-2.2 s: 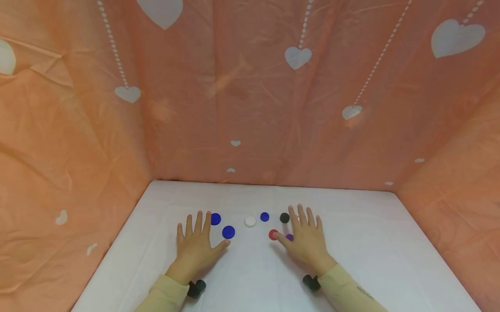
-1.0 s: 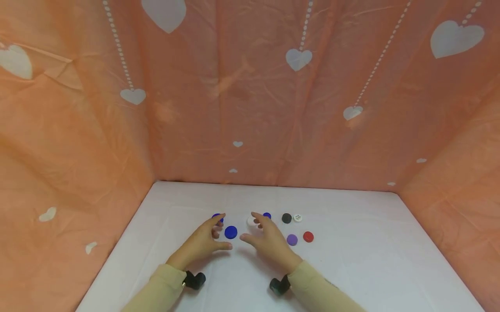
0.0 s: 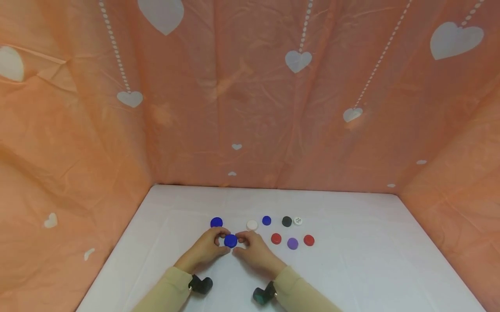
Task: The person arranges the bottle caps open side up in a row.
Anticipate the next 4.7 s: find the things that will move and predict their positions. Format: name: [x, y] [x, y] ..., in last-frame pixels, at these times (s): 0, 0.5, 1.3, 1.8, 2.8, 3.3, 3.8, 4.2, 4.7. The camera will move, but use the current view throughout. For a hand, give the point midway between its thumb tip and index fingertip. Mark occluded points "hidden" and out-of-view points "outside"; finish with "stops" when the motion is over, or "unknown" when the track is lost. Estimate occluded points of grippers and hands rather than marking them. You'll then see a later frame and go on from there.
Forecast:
large blue bottle cap: [230, 241] [231, 241] [233, 246] [230, 248] [228, 256] [227, 259] stops
left hand: [227, 243] [228, 243] [227, 246] [223, 247] [222, 259] [222, 260] [221, 260] [215, 237] [211, 227]
right hand: [232, 243] [233, 242] [234, 247] [231, 250] [228, 257] [227, 260] [227, 262] [229, 246] [221, 228]

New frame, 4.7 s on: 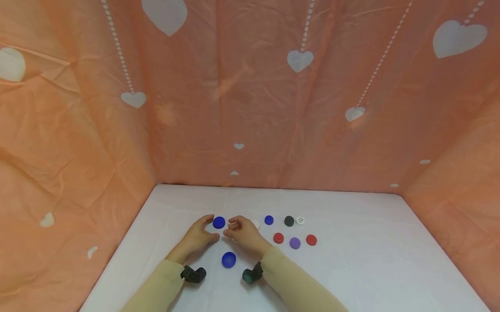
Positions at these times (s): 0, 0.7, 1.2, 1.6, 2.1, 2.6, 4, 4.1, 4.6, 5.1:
large blue bottle cap: [219, 223] [221, 224] [221, 229] [223, 229] [235, 232] [237, 232] [241, 237] [242, 237] [242, 239] [245, 250]
left hand: [213, 227] [216, 228] [217, 231] [220, 230] [231, 233] [231, 233] [233, 235] [233, 235] [234, 237] [238, 256]
right hand: [223, 228] [222, 230] [222, 233] [223, 230] [236, 233] [238, 233] [244, 237] [244, 237] [241, 239] [242, 251]

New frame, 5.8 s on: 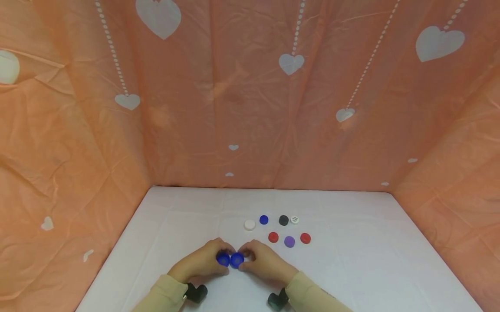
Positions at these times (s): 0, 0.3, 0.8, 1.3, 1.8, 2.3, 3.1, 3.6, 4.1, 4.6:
left hand: [229, 264] [229, 264] [232, 248] [239, 227] stops
right hand: [236, 261] [236, 261] [244, 241] [252, 224] [250, 227] [248, 230] [246, 230] [245, 234] [248, 232] [250, 232]

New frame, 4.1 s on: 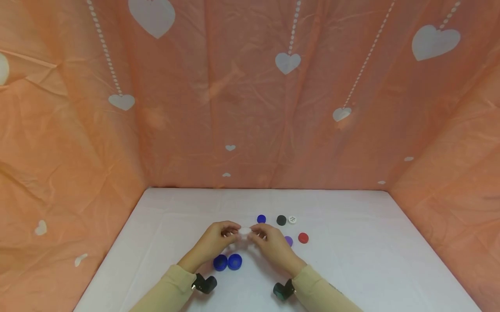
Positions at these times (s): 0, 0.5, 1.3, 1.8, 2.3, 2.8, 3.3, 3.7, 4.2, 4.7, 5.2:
plain white bottle cap: [245, 231] [245, 232] [244, 230] [247, 243] [248, 252] [249, 258] stops
left hand: [238, 233] [237, 231] [236, 230] [240, 240] [242, 257] [240, 265] [240, 265] [238, 251] [245, 236] [258, 239] [262, 241]
right hand: [245, 233] [248, 233] [246, 232] [245, 244] [246, 255] [248, 260] [248, 261] [251, 255] [269, 238] stops

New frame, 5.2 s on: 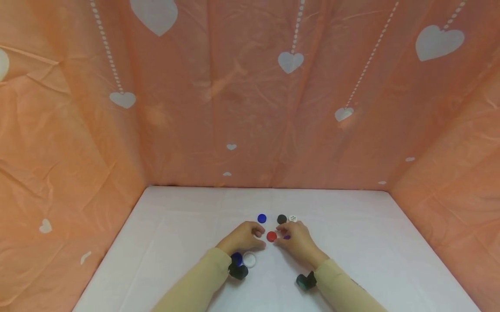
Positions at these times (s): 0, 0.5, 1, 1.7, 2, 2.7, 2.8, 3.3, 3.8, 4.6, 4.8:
red bottle cap: [271, 236] [269, 237] [267, 234] [261, 236] [261, 236] [260, 238] [260, 238] [260, 238] [260, 241] [263, 254] [262, 258]
left hand: [263, 240] [264, 241] [263, 239] [255, 239] [255, 239] [254, 238] [254, 239] [256, 238] [255, 240] [256, 263] [255, 264]
right hand: [272, 236] [269, 239] [265, 237] [260, 239] [259, 239] [261, 239] [261, 240] [261, 240] [260, 242] [260, 257] [260, 258]

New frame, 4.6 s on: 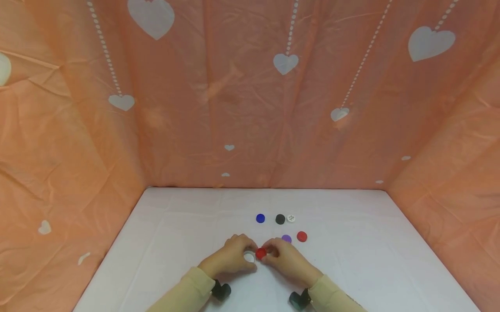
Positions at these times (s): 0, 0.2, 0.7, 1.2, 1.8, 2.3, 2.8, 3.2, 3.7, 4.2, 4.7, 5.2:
purple bottle cap: [286, 238] [286, 238] [286, 238] [286, 238] [286, 238] [283, 242] [280, 245] [281, 244] [270, 244] [267, 244] [268, 242] [269, 240]
left hand: [254, 262] [253, 262] [253, 263] [264, 252] [277, 245] [276, 246] [276, 248] [276, 248] [265, 247] [263, 246] [264, 245] [265, 242]
right hand: [258, 255] [258, 257] [258, 259] [277, 245] [287, 241] [284, 245] [280, 248] [279, 247] [269, 246] [267, 246] [268, 244] [270, 241]

